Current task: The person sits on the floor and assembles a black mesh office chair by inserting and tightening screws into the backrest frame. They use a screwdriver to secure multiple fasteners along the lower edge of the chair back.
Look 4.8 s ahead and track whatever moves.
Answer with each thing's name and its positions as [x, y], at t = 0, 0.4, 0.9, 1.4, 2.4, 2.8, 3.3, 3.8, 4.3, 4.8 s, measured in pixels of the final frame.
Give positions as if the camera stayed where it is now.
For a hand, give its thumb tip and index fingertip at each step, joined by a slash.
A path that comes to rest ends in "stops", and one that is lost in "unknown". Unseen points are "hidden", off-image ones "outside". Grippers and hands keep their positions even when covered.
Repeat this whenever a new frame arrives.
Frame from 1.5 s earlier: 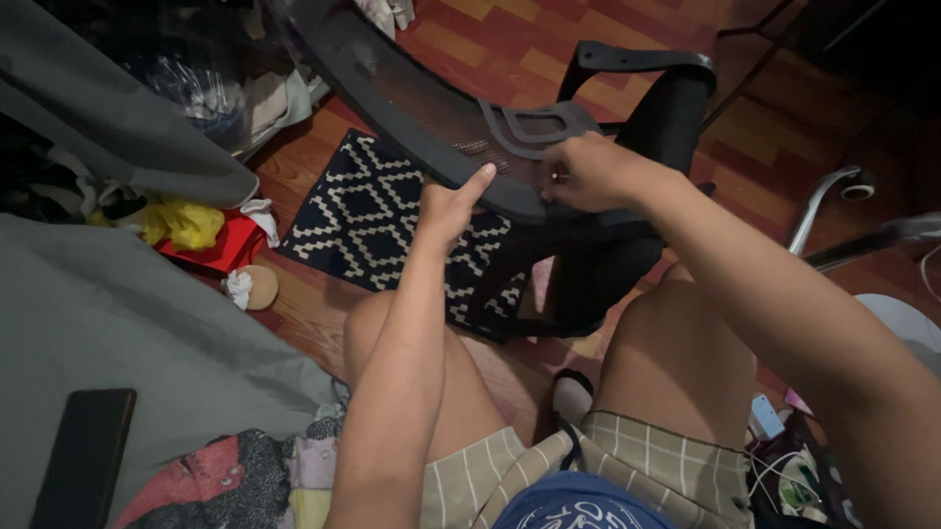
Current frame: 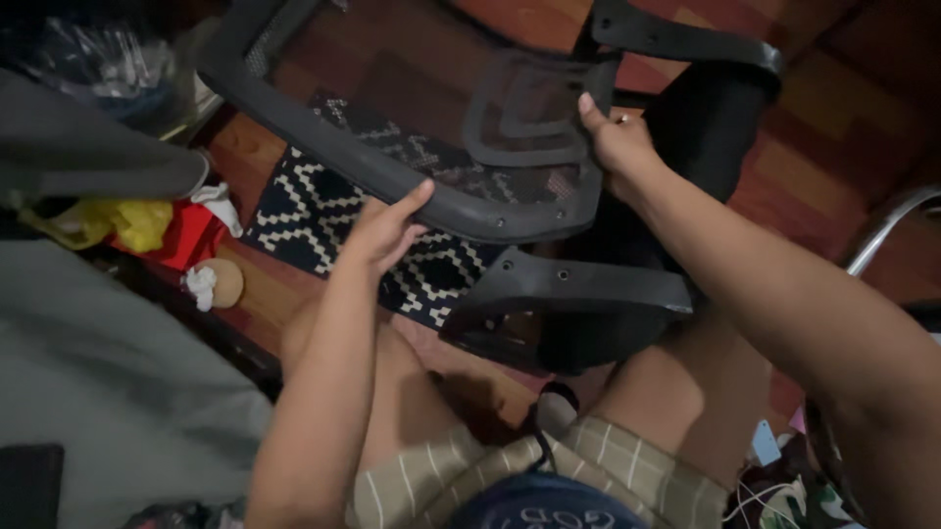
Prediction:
black mesh chair backrest: [419, 103] [443, 126] [432, 148] [429, 167] [407, 166] [396, 165] [421, 155] [436, 145] [454, 133] [452, 142]
silver hex key: [622, 121] [626, 124] [612, 150] hidden hidden hidden hidden [634, 152] [639, 150] [647, 154]
left hand: [426, 182]/[431, 174] [466, 211]/[465, 210] [473, 239]/[430, 229] [477, 252]/[475, 232] [472, 262]/[467, 247] [468, 262]/[464, 245] [476, 262]/[469, 244] [481, 253]/[475, 245] [499, 256]/[446, 246] [504, 264]/[504, 267]
right hand: [583, 97]/[574, 120] [584, 112]/[586, 118] [581, 140]/[600, 160] [596, 165]/[636, 190] [563, 223]/[537, 190] [554, 229]/[540, 218] [562, 187]/[605, 196] [590, 142]/[612, 159] [606, 136]/[611, 149] [612, 137]/[610, 148]

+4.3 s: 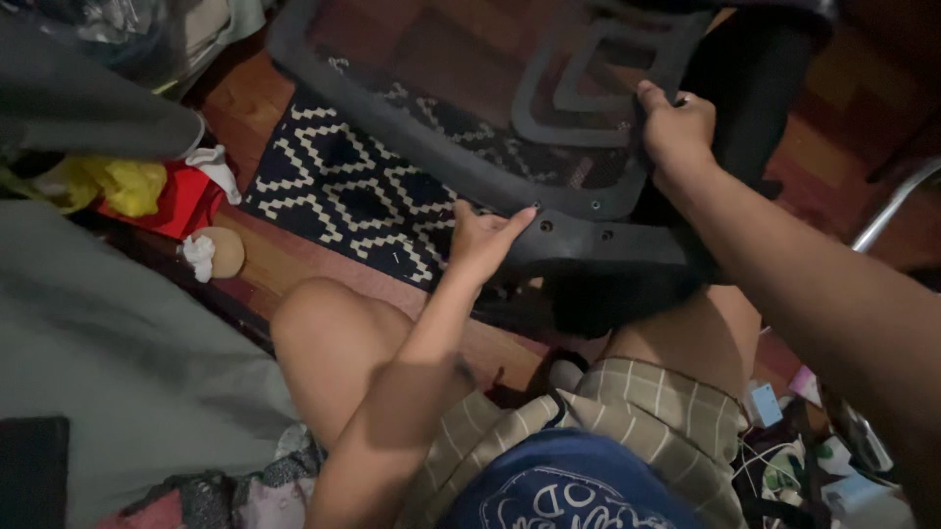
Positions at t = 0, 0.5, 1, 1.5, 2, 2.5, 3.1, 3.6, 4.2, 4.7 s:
black mesh chair backrest: [485, 76] [485, 86] [461, 90] [455, 103] [451, 100] [450, 101] [442, 114] stops
silver hex key: [681, 101] [692, 104] [679, 108] hidden hidden hidden [570, 214] [582, 213] [563, 231] [554, 224]
left hand: [529, 210]/[467, 202] [537, 218]/[533, 223] [521, 190]/[520, 195] [522, 210]/[519, 191] [529, 211]/[524, 202] [527, 213]/[520, 196] [517, 214]/[515, 197] stops
right hand: [649, 85]/[649, 100] [657, 85]/[650, 98] [643, 91]/[641, 108] [626, 123]/[661, 148] [622, 142]/[665, 167] [614, 133]/[625, 146] [568, 211]/[557, 202] [588, 217]/[575, 211] [564, 233]/[560, 225] [571, 224]/[565, 219]

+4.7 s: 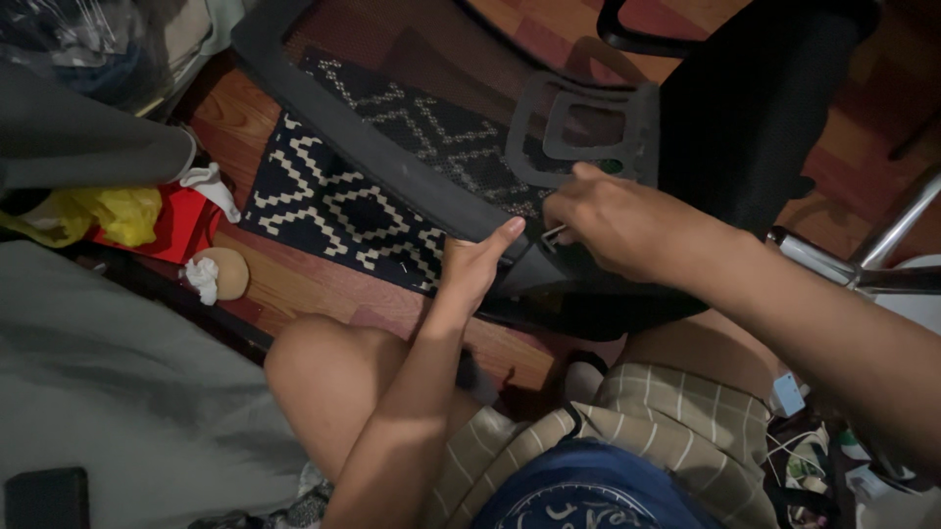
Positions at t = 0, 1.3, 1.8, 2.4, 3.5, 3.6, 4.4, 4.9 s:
silver hex key: [554, 232] [553, 212] [569, 222] [563, 226] hidden hidden hidden hidden
right hand: [572, 232]/[565, 227] [576, 214]/[579, 223] [575, 219]/[571, 210] [569, 238]/[574, 219] [576, 226]/[561, 219] [577, 233]/[558, 203] [569, 231]/[561, 231] [563, 242]/[560, 228]

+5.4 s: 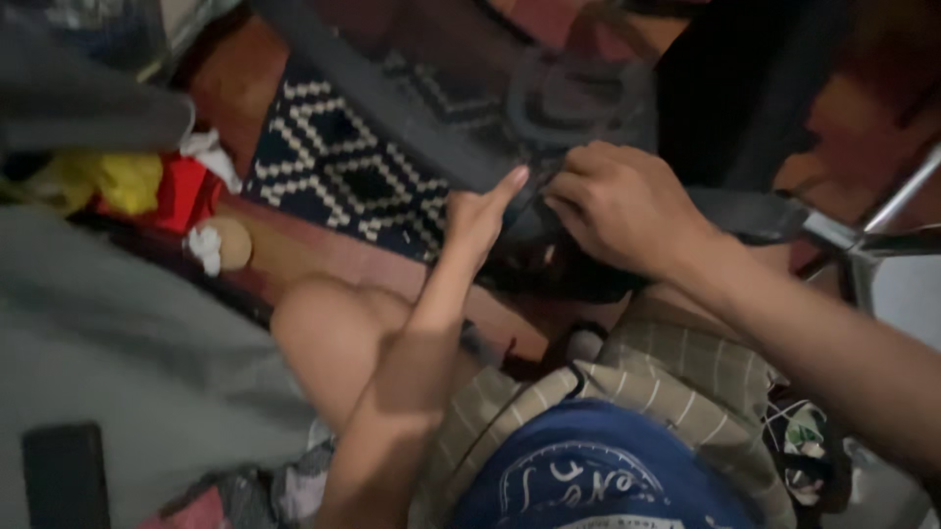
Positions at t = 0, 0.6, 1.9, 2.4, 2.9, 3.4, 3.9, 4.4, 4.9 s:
black mesh chair backrest: [448, 73] [481, 97] [410, 113] [392, 115] [370, 130] [367, 122] [379, 100] [388, 99] [406, 54]
silver hex key: hidden hidden hidden hidden hidden hidden hidden [418, 295] [477, 248]
left hand: [522, 173]/[506, 160] [513, 158]/[506, 161] [369, 142]/[343, 137] [352, 179]/[268, 155] [363, 204]/[278, 180] [359, 208]/[281, 187] [358, 182]/[315, 170] [366, 122]/[317, 128] [404, 86]/[403, 92]
right hand: [559, 209]/[561, 194] [508, 291]/[489, 274] [423, 268]/[402, 249] [414, 299]/[391, 306] [440, 334]/[399, 338] [444, 324]/[414, 317] [429, 274]/[427, 271] [430, 297]/[420, 295] [589, 173]/[576, 172]

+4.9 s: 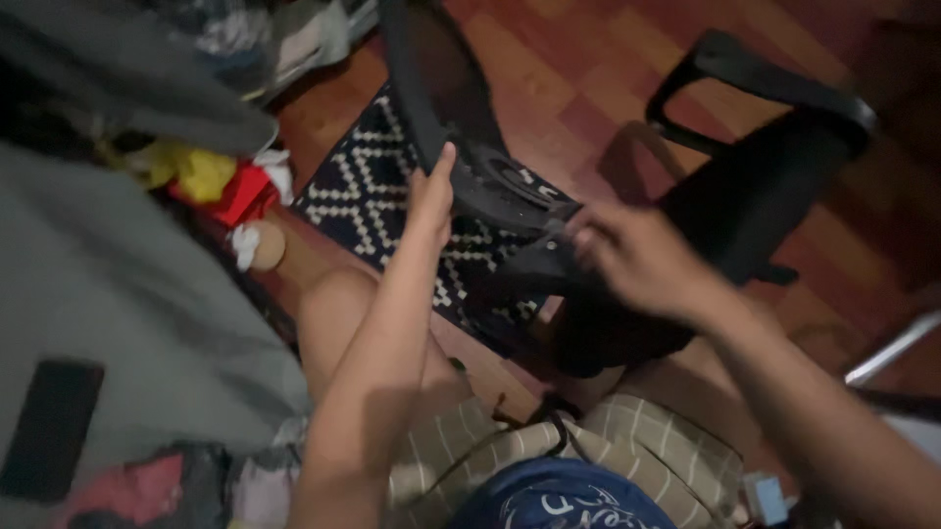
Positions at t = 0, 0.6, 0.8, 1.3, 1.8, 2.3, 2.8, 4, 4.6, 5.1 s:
black mesh chair backrest: [456, 118] [448, 105] [452, 98] [464, 86] [513, 98] [506, 108] [504, 106] [492, 108] [491, 110] [524, 110]
silver hex key: [477, 288] [580, 232] [579, 230] [593, 154] [610, 150] hidden hidden [579, 203] [577, 208] [586, 214]
small metal screw: [551, 245] [551, 245] [551, 245] [551, 245] [551, 245] [551, 245] hidden hidden hidden [576, 231]
left hand: [448, 142]/[446, 147] [473, 134]/[468, 130] [474, 139]/[457, 135] [477, 132]/[468, 129] [519, 144]/[505, 139] [515, 154]/[505, 145] [516, 159]/[503, 148] [525, 196]/[514, 192] [531, 194]/[529, 187] [546, 212]/[546, 199]
right hand: [580, 238]/[571, 236] [598, 236]/[591, 223] [597, 237]/[591, 225] [598, 163]/[604, 170] [589, 166]/[607, 155] [559, 210]/[564, 226] [563, 226]/[571, 232] [579, 222]/[580, 209] [575, 227]/[576, 210] [582, 234]/[591, 221]

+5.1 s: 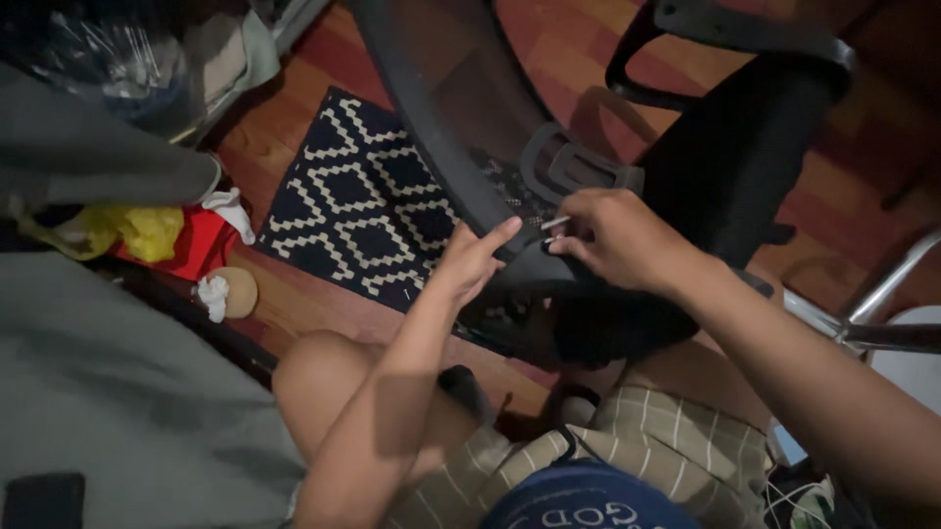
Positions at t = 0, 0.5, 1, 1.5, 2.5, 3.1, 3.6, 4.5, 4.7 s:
black mesh chair backrest: [470, 118] [458, 115] [450, 91] [427, 93] [481, 79] [534, 77] [516, 92] [472, 113] [471, 117]
silver hex key: [556, 223] [614, 174] [628, 146] [603, 119] [661, 93] [714, 99] [677, 127] [563, 187] [566, 189]
left hand: [515, 222]/[513, 206] [498, 214]/[487, 201] [494, 199]/[490, 174] [490, 181]/[478, 154] [508, 202]/[502, 233] [466, 144]/[475, 141] [468, 150]/[464, 144] [443, 166]/[432, 159] [439, 175]/[428, 168]
right hand: [555, 245]/[562, 229] [615, 184]/[615, 195] [635, 160]/[622, 170] [570, 128]/[567, 132] [628, 88]/[644, 95] [683, 88]/[688, 109] [669, 128]/[715, 135] [568, 201]/[573, 218] [577, 203]/[590, 213]

